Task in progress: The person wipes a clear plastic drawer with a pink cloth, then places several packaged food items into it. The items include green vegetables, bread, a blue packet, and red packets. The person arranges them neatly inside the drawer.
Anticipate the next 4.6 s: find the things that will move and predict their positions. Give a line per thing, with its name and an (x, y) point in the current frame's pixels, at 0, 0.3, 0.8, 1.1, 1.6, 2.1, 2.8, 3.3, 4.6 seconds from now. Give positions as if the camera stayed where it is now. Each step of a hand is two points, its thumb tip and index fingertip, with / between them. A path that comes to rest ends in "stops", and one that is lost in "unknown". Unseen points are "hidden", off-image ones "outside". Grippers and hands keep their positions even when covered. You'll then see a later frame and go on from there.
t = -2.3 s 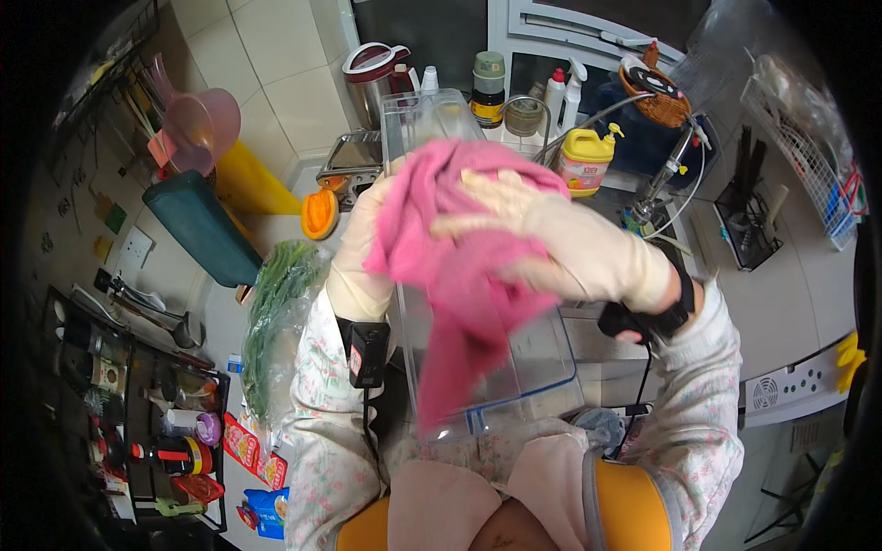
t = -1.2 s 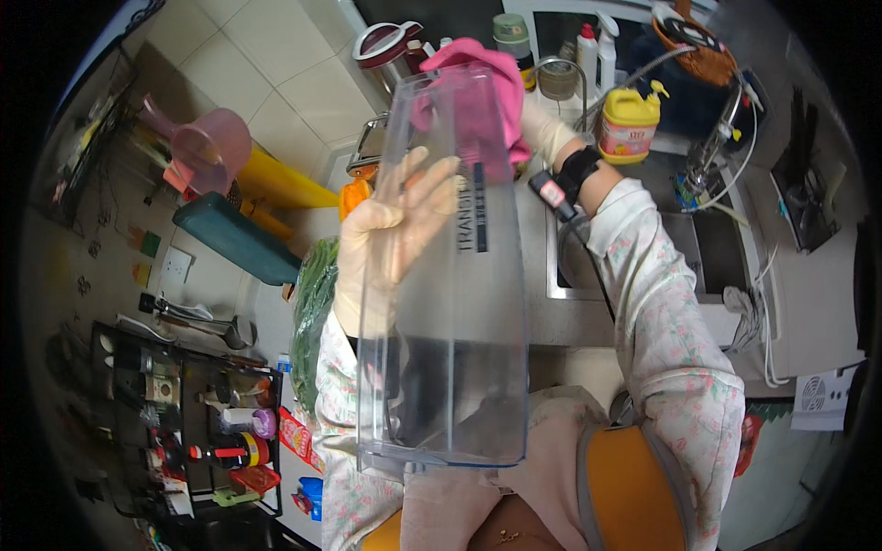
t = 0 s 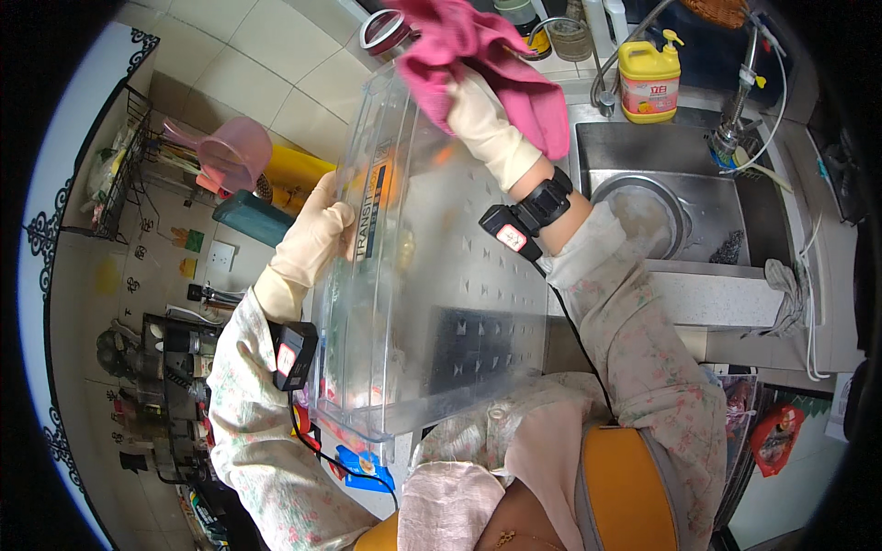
clear plastic drawer: (425, 262) (430, 252) (434, 281) (456, 268) (583, 271) (597, 280) (600, 281) (600, 279) (585, 265)
pink cloth: (489, 66) (530, 170) (548, 244) (602, 224) (708, 222) (710, 229) (701, 241) (602, 226) (672, 307)
left hand: (350, 208)/(362, 177) (344, 199)/(352, 171) (326, 233)/(331, 195) (337, 225)/(346, 187) (480, 234)/(495, 228) (515, 260)/(529, 261) (524, 271)/(529, 277) (524, 272)/(527, 260) (513, 253)/(523, 264)
right hand: (442, 79)/(426, 71) (508, 156)/(506, 154) (541, 246)/(528, 243) (595, 213)/(592, 213) (698, 218)/(701, 225) (700, 222)/(709, 229) (700, 242)/(707, 241) (587, 266)/(591, 227) (627, 326)/(651, 313)

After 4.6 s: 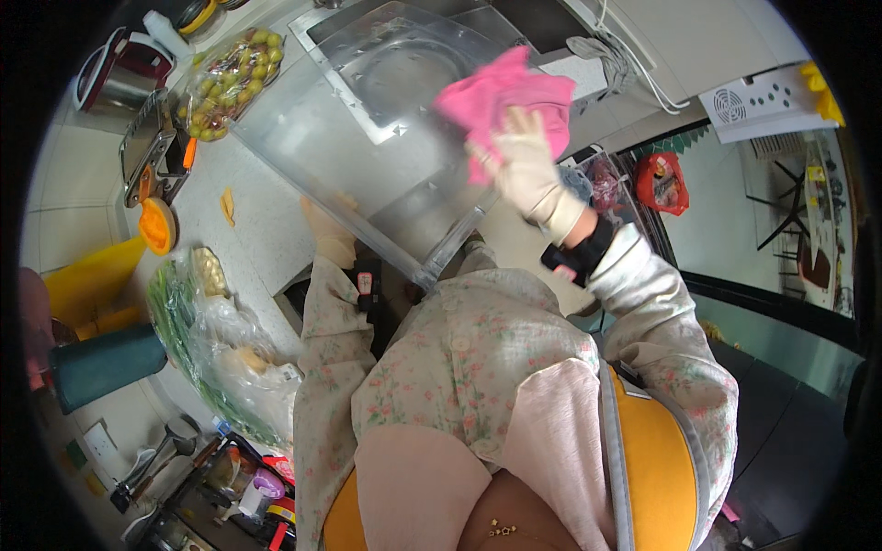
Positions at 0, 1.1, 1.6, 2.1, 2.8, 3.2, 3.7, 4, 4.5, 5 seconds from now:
clear plastic drawer: (386, 145) (388, 135) (392, 136) (392, 131) (390, 128) (392, 139) (396, 155) (354, 97) (266, 84) (395, 79)
pink cloth: (507, 107) (494, 210) (500, 197) (481, 220) (536, 146) (568, 164) (536, 91) (534, 61) outside outside
left hand: (310, 185)/(325, 188) (298, 179)/(316, 192) (307, 180)/(328, 189) (299, 177)/(327, 179) (300, 186)/(316, 189) (300, 192)/(321, 201) (299, 205)/(310, 188) (232, 222)/(236, 172) (211, 231)/(160, 209) (291, 262)/(308, 180)
right hand: (474, 151)/(488, 128) (479, 205)/(482, 199) (483, 207)/(487, 213) (477, 234)/(477, 211) (528, 150)/(535, 159) (619, 122)/(602, 115) (531, 77)/(527, 91) (540, 38)/(524, 43) outside outside

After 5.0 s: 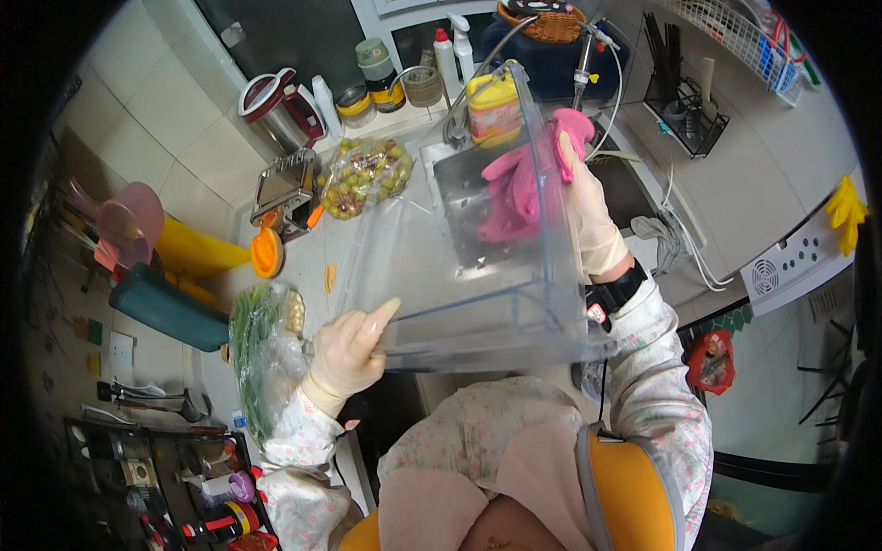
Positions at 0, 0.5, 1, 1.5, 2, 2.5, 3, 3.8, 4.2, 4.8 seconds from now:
clear plastic drawer: (469, 248) (443, 278) (464, 276) (482, 281) (480, 278) (478, 277) (473, 284) (507, 266) (491, 270) (471, 276)
pink cloth: (531, 179) (526, 263) (556, 293) (635, 211) (484, 233) (462, 262) (474, 231) (496, 311) (477, 307) (385, 204)
left hand: (367, 336)/(397, 295) (413, 355)/(447, 321) (473, 362)/(500, 340) (490, 366)/(519, 332) (451, 329)/(442, 293) (403, 318)/(380, 276) (401, 321)/(380, 286) (479, 262)/(474, 239) (399, 295)/(403, 278) (398, 319)/(377, 287)
right hand: (566, 140)/(526, 145) (559, 220)/(528, 232) (582, 247)/(570, 258) (643, 176)/(638, 156) (511, 214)/(542, 184) (450, 268)/(456, 231) (473, 226)/(478, 205) (496, 332)/(472, 304) (460, 300)/(458, 293) (391, 220)/(365, 185)

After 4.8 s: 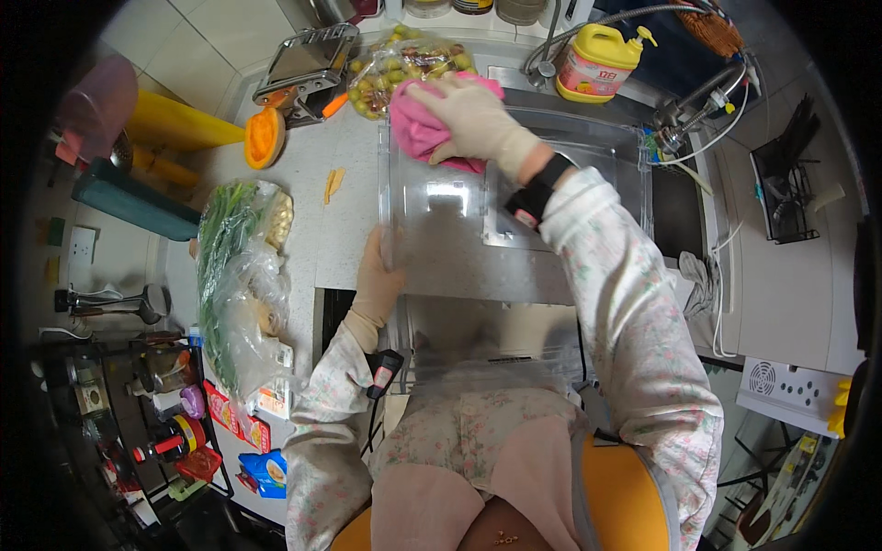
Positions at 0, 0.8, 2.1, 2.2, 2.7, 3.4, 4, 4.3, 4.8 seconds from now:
pink cloth: (434, 124) (605, 156) (443, 188) (443, 185) (395, 173) (376, 218) (494, 236) (502, 235) (443, 252)
left hand: (405, 266)/(390, 220) (408, 293)/(401, 228) (415, 295)/(400, 227) (416, 295)/(400, 227) (420, 288)/(402, 222) (420, 288)/(400, 233) (410, 264)/(398, 213) (374, 260)/(364, 231) (414, 340)/(409, 310)
right hand: (435, 146)/(417, 92) (603, 150)/(613, 135) (440, 204)/(421, 173) (440, 197)/(422, 167) (418, 164)/(406, 132) (390, 209)/(379, 178) (500, 221)/(500, 203) (506, 213)/(508, 196) (456, 284)/(431, 256)

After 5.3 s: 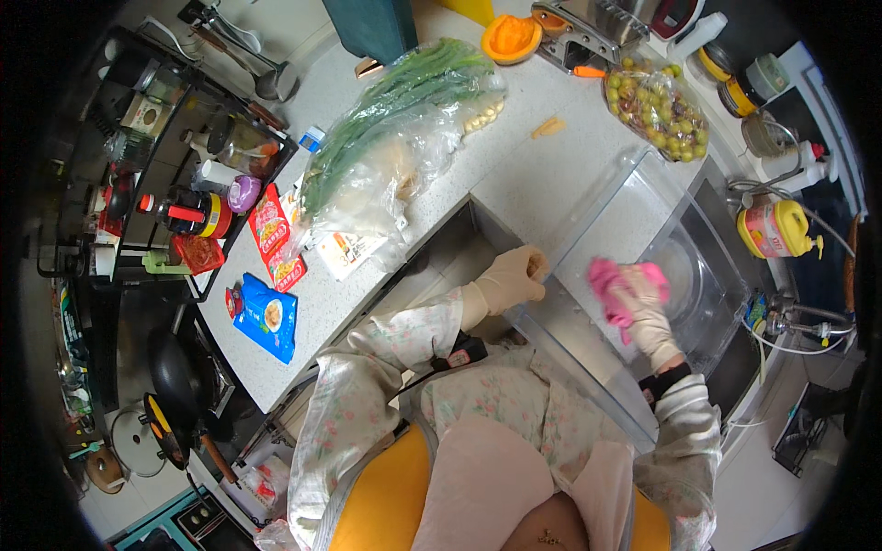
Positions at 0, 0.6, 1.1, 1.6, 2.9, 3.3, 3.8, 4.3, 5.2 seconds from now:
pink cloth: (623, 289) (610, 243) (660, 295) (726, 302) (586, 118) stops
bag of green vegetables: (386, 127) (386, 127) (386, 127) (386, 127) (423, 113) (462, 112) (708, 269) (600, 251) (608, 238)
left hand: (541, 292)/(541, 268) (505, 266)/(507, 256) (502, 257)/(501, 249) (517, 261)/(510, 254) (392, 121)/(391, 99) (499, 165)/(487, 105) (685, 291)/(689, 190) (565, 275)/(575, 250) (546, 279)/(604, 257)
right hand: (624, 314)/(616, 291) (621, 264)/(617, 234) (664, 309)/(669, 299) (721, 281)/(721, 278) (416, 78)/(426, 93) (506, 79)/(482, 80) (795, 211)/(776, 178) (609, 182)/(626, 179) (581, 309)/(582, 275)

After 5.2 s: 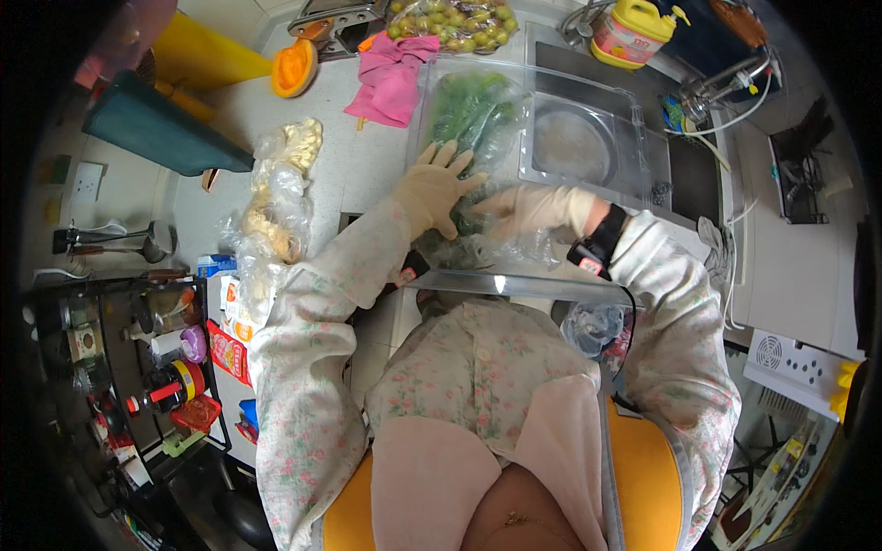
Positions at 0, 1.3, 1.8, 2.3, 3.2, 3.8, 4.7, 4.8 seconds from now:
bag of green vegetables: (469, 158) (445, 174) stops
bag of peeled garlic: (295, 142) (300, 142) (282, 132) (420, 69) (487, 141) stops
bag of ginger: (273, 220) (273, 220) (273, 220) (273, 220) (273, 220) (276, 188) (569, 93) (565, 94)
left hand: (450, 231)/(484, 175) (300, 139)/(272, 118) (243, 109)/(235, 109) outside (450, 139)/(440, 95) (247, 183)/(244, 186) (468, 168)/(451, 104) (448, 180)/(432, 121)
right hand: (496, 232)/(481, 204) (521, 112)/(522, 130) (556, 134)/(550, 138) (529, 78)/(521, 71) (500, 138)/(496, 125) (582, 105)/(586, 92) (609, 77)/(583, 74) (594, 77)/(579, 71)

